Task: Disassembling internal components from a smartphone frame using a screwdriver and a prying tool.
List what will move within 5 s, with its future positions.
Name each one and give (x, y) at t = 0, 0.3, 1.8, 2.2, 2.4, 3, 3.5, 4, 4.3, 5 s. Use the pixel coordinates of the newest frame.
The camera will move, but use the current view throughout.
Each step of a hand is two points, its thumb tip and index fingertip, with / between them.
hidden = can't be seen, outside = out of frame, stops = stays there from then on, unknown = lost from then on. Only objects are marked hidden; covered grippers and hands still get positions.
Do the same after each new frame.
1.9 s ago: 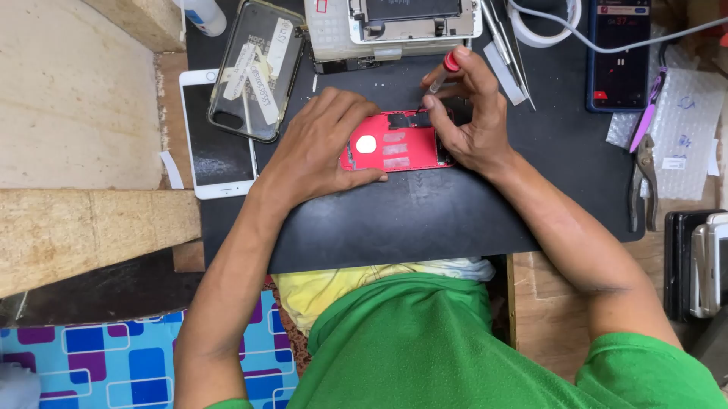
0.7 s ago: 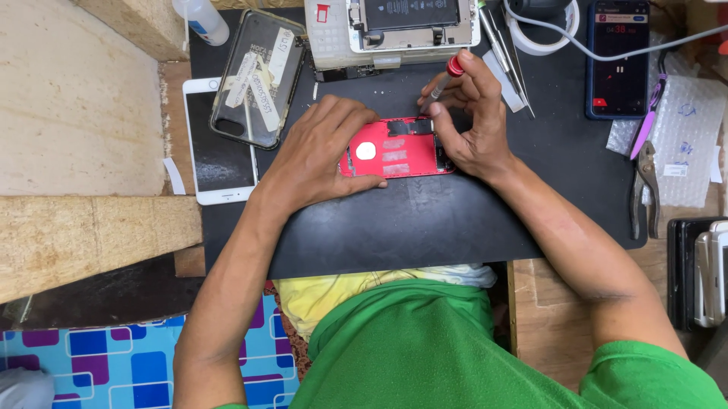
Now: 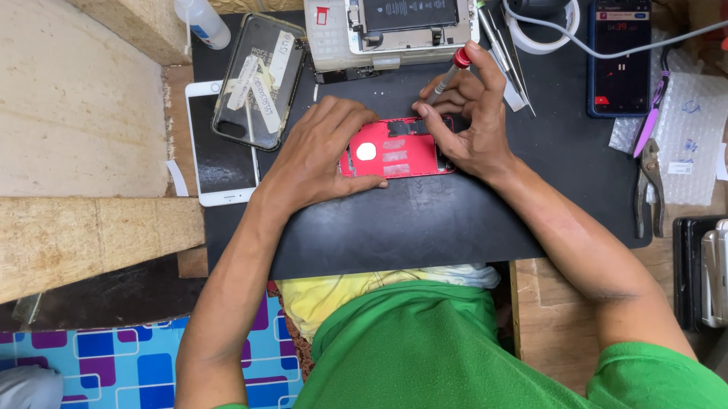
red-capped precision screwdriver: (445, 82) (461, 71) (450, 99) (473, 87) (483, 77) (457, 91) (446, 99) (436, 105) (441, 96) (442, 100)
right hand: (426, 107)/(469, 50) (436, 93)/(499, 36) (434, 99)/(439, 94) (452, 90)/(458, 88) (462, 83)/(470, 75) (434, 114)/(485, 60) (432, 118)/(466, 68) (434, 117)/(452, 72) (436, 114)/(459, 73) (442, 115)/(464, 71)

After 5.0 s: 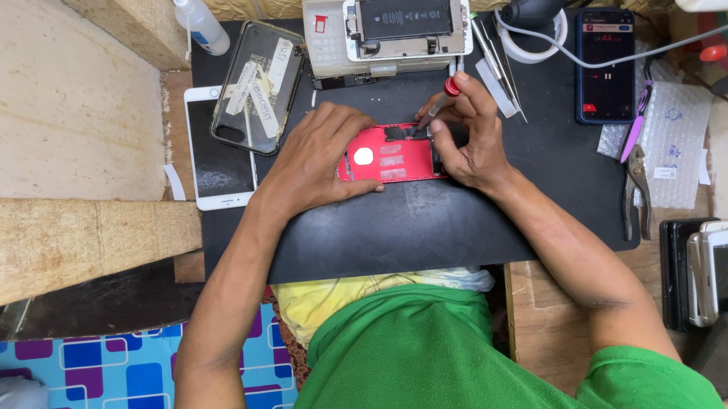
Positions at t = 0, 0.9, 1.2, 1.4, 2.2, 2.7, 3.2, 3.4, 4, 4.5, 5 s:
red-capped precision screwdriver: (438, 106) (465, 76) (453, 80) (459, 80) (476, 90) (473, 91) (470, 86) (475, 95) (478, 96) stops
right hand: (438, 120)/(459, 78) (446, 92)/(492, 49) (440, 96)/(470, 60) (443, 96)/(480, 57) (457, 101)/(509, 61) (456, 103)/(500, 63) (462, 99)/(490, 60) (478, 109)/(505, 71) (462, 111)/(506, 73) (455, 110)/(507, 74) (454, 112)/(509, 73)

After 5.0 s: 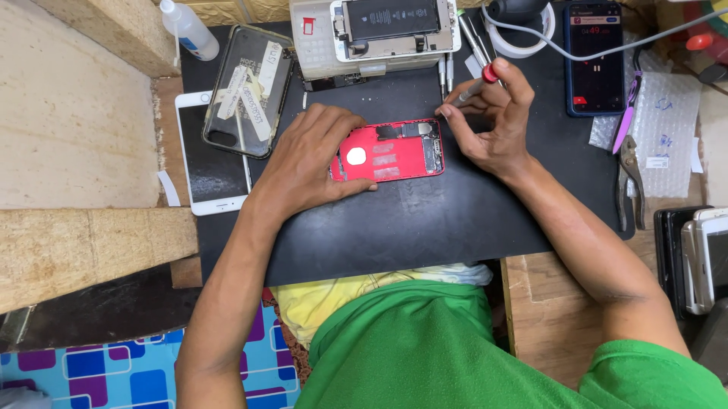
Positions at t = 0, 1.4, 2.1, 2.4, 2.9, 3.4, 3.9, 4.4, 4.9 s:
red-capped precision screwdriver: (470, 91) (462, 64) (471, 102) (467, 103) (462, 110) (497, 67) (498, 75) (502, 66) (500, 61)
right hand: (444, 108)/(496, 67) (445, 80)/(490, 31) (455, 114)/(501, 76) (449, 117)/(491, 77) (443, 124)/(490, 77) (473, 76)/(538, 30) (479, 84)/(534, 38) (482, 73)/(543, 27) (483, 65)/(542, 18)

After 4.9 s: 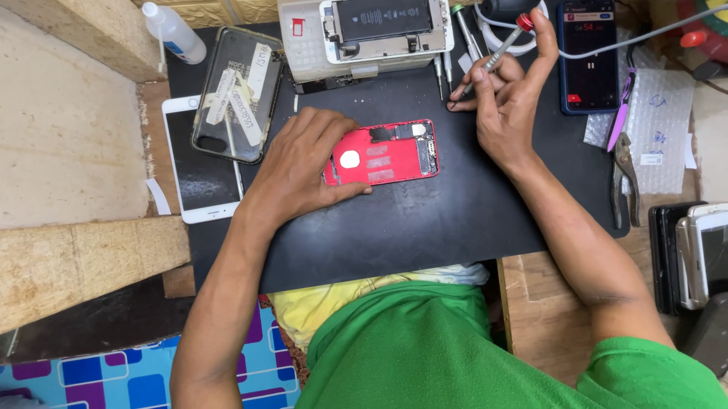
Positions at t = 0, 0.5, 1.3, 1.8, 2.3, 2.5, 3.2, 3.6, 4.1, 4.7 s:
red-capped precision screwdriver: (494, 60) (495, 51) (461, 110) stops
right hand: (476, 65)/(536, 17) (476, 58)/(537, 12) (442, 121)/(485, 92) (439, 122)/(478, 89) (436, 125)/(477, 89) (442, 121)/(481, 89) (442, 121)/(482, 90) (442, 122)/(482, 90) (456, 120)/(479, 88) (460, 116)/(483, 83)

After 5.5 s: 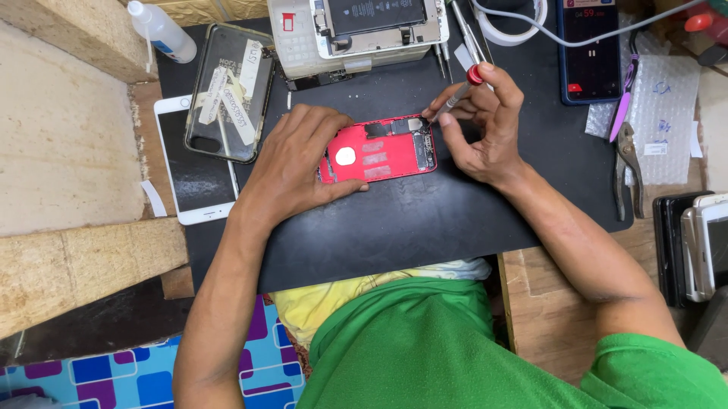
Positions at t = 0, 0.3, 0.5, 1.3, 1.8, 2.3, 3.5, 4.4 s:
red-capped precision screwdriver: (454, 99) (469, 82) (477, 72) (451, 101) (456, 95) (461, 92) (453, 101) (467, 89)
right hand: (443, 115)/(478, 72) (448, 99)/(511, 45) (454, 88)/(519, 36) (430, 118)/(476, 77) (434, 116)/(480, 69) (440, 112)/(489, 62) (432, 118)/(477, 79) (442, 111)/(497, 60)

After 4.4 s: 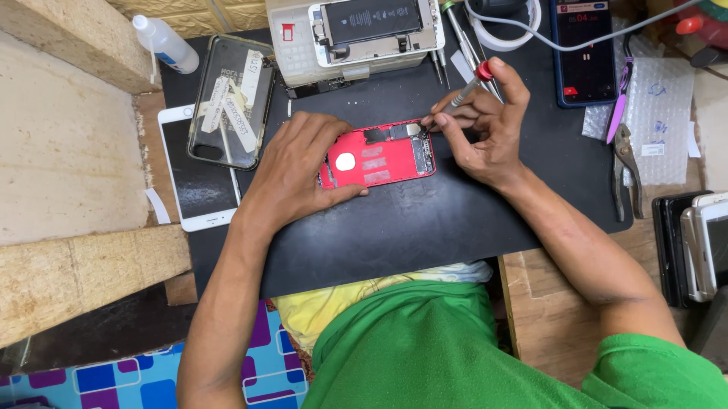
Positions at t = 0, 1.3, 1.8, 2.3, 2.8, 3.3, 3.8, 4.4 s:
red-capped precision screwdriver: (463, 94) (461, 57) (512, 25) (472, 97) (471, 94) (472, 91) (472, 90) (444, 99)
left hand: (371, 194)/(347, 130) (370, 195)/(349, 132) (370, 196)/(348, 132) (371, 192)/(350, 132) (383, 193)/(363, 129) (406, 188)/(386, 135) (406, 197)/(391, 136) (405, 200)/(397, 132)
right hand: (440, 116)/(492, 65) (439, 74)/(501, 21) (499, 37)/outside (449, 114)/(501, 75) (452, 109)/(513, 60) (450, 110)/(508, 59) (452, 108)/(509, 58) (453, 111)/(439, 91)

